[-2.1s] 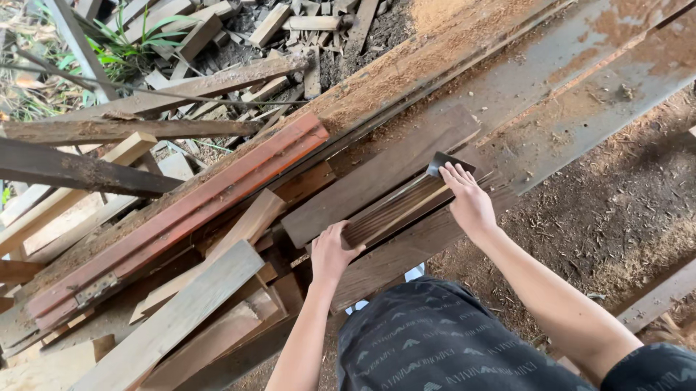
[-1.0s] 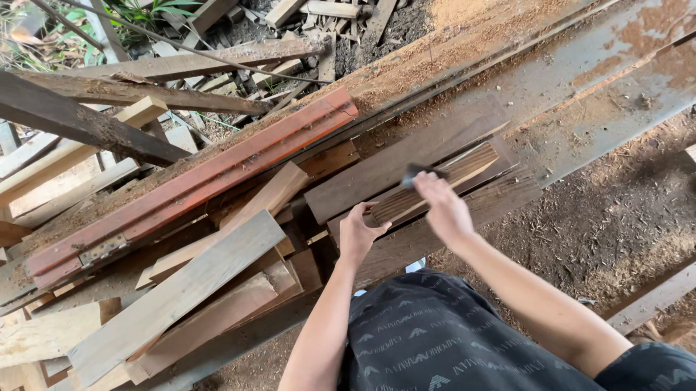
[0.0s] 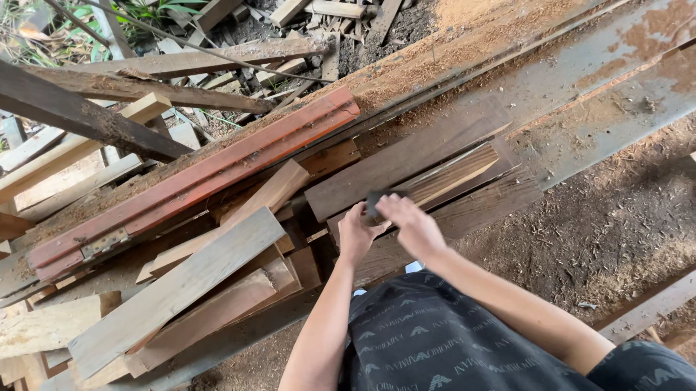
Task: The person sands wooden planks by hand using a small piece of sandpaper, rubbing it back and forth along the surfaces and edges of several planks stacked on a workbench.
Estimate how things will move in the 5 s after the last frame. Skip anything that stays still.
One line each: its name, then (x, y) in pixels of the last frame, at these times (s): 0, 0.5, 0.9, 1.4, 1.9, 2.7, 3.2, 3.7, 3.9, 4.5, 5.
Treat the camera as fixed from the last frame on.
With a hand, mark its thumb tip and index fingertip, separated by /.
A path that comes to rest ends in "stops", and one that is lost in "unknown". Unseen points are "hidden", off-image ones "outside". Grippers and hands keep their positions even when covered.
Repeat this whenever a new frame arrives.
small dark sandpaper piece: (381, 202) (389, 197) (449, 162) (440, 171) (423, 187) (454, 181) (427, 193) (415, 203) (417, 209) hidden hidden
left hand: (389, 224)/(373, 205) (390, 223)/(375, 202) (391, 225)/(376, 204) (391, 227)/(377, 207) (394, 226)/(376, 205) (413, 213)/(390, 200) (406, 216)/(390, 200) (403, 218)/(389, 202) (404, 219)/(389, 203) (411, 217)/(390, 203) (412, 213)/(389, 200)
right hand: (409, 221)/(380, 204) (425, 219)/(398, 193) (464, 187)/(443, 162) (461, 199)/(436, 178) (447, 206)/(419, 188) (474, 189)/(468, 176) (444, 209)/(433, 193) (426, 213)/(416, 192) (419, 221)/(406, 186) (412, 187)/(408, 166) (428, 182)/(424, 167)

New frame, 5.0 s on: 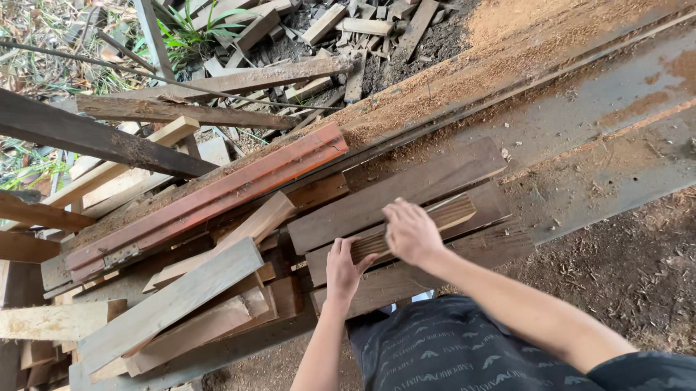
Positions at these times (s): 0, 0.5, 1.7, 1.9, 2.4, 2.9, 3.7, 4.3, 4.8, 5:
small dark sandpaper piece: hidden hidden hidden hidden (400, 227) (406, 222) (384, 229) (347, 256) (358, 259) (428, 211)
short brown grained plank: (412, 228) (413, 228) (412, 229) (414, 229) (414, 230) (409, 229) (404, 230) (400, 234) stops
left hand: (377, 254)/(357, 239) (379, 255)/(359, 240) (378, 254)/(356, 239) (378, 255)/(357, 240) (379, 255)/(359, 239) (377, 254)/(357, 237) (372, 259)/(352, 238) (354, 264)/(345, 246) (345, 269)/(343, 241) (354, 268)/(343, 244)
right hand: (394, 224)/(395, 207) (390, 223)/(392, 194) (406, 232)/(404, 200) (436, 201)/(440, 172) (383, 238)/(400, 195) (414, 228)/(407, 205) (402, 250)/(384, 226) (363, 278)/(338, 259) (380, 266)/(352, 256) (430, 233)/(414, 208)

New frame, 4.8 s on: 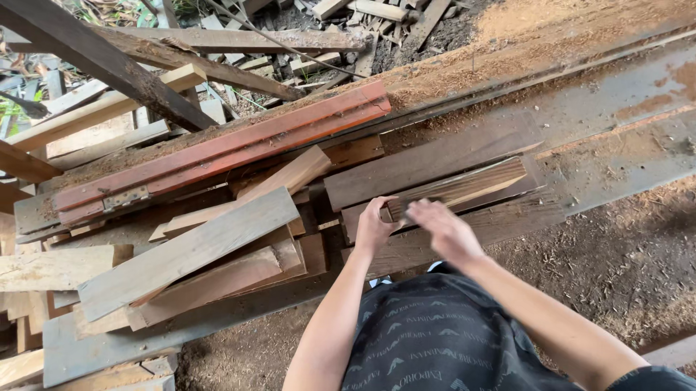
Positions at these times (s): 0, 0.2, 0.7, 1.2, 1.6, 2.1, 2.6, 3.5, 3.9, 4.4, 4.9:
small dark sandpaper piece: (414, 212) (488, 171) (465, 186) (446, 200) (470, 185) (514, 160) hidden hidden hidden (457, 184) (451, 185)
left hand: (393, 224)/(394, 196) (405, 222)/(394, 199) (406, 222)/(394, 199) (418, 217)/(409, 195) (429, 212)/(414, 191) (428, 212)/(416, 193) (429, 214)/(416, 193) (426, 219)/(411, 197) (422, 220)/(405, 200) (426, 215)/(413, 195) (425, 217)/(410, 196)
right hand: (435, 221)/(409, 208) (487, 192)/(474, 168) (485, 200)/(461, 181) (470, 211)/(445, 198) (489, 200)/(464, 184) (527, 180)/(512, 159) (605, 175)/(622, 172) (521, 205)/(511, 186) (652, 178)/(649, 157) (474, 204)/(449, 188) (466, 207)/(442, 189)

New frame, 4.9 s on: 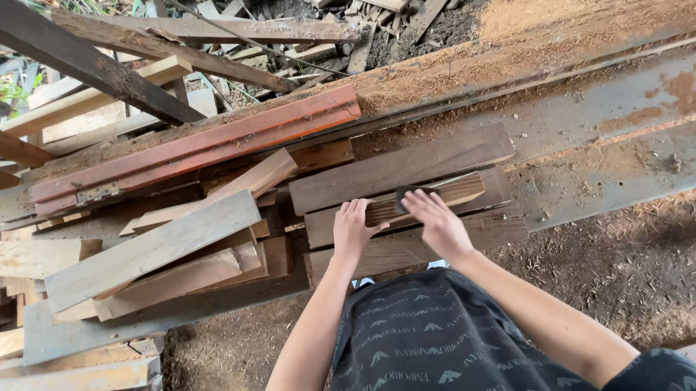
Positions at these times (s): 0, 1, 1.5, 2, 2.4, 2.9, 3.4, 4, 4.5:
small dark sandpaper piece: (412, 197) (404, 206) (444, 174) (407, 191) (426, 200) (522, 176) (485, 184) (441, 189) (405, 201)
left hand: (387, 227)/(372, 205) (383, 225)/(373, 203) (390, 226)/(374, 204) (386, 227)/(371, 202) (386, 224)/(370, 202) (407, 221)/(394, 195) (409, 231)/(389, 185) (401, 239)/(394, 186) (381, 244)/(355, 202)
right hand: (426, 220)/(402, 201) (424, 221)/(399, 208) (464, 199)/(441, 180) (422, 212)/(403, 193) (448, 215)/(422, 200) (528, 189)/(527, 175) (492, 196)/(492, 183) (453, 213)/(437, 191) (428, 216)/(406, 200)

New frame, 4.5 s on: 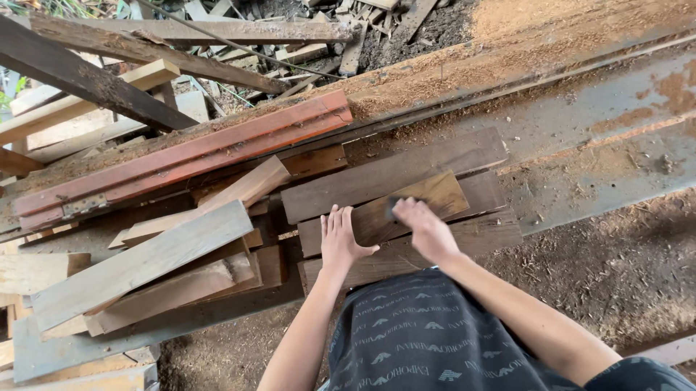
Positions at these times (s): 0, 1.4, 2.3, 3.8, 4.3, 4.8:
small dark sandpaper piece: (399, 206) (447, 191) (405, 219) (438, 195) (443, 202) (425, 209)
left hand: (376, 249)/(348, 208) (376, 249)/(350, 207) (379, 242)/(358, 196) stops
right hand: (423, 220)/(400, 205) (455, 217)/(441, 190) (429, 235)/(408, 217) (444, 217)/(429, 196) (452, 222)/(433, 202) (438, 230)/(421, 208)

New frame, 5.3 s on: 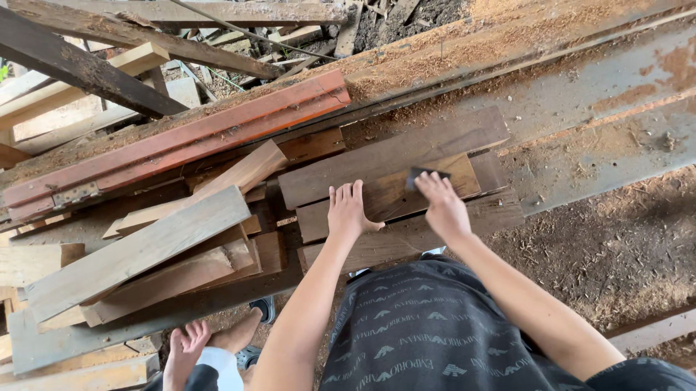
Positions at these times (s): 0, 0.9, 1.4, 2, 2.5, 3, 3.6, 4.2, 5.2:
small dark sandpaper piece: (424, 177) (442, 168) (437, 167) (428, 169) (430, 166) (442, 171) (379, 321) hidden (466, 169)
right hand: (438, 197)/(422, 176) (448, 193)/(429, 172) (445, 192)/(427, 170) (438, 194)/(421, 174) (439, 191)/(423, 169) (449, 189)/(433, 171) (408, 336)/(390, 319) (389, 255)/(374, 241) (470, 193)/(451, 174)

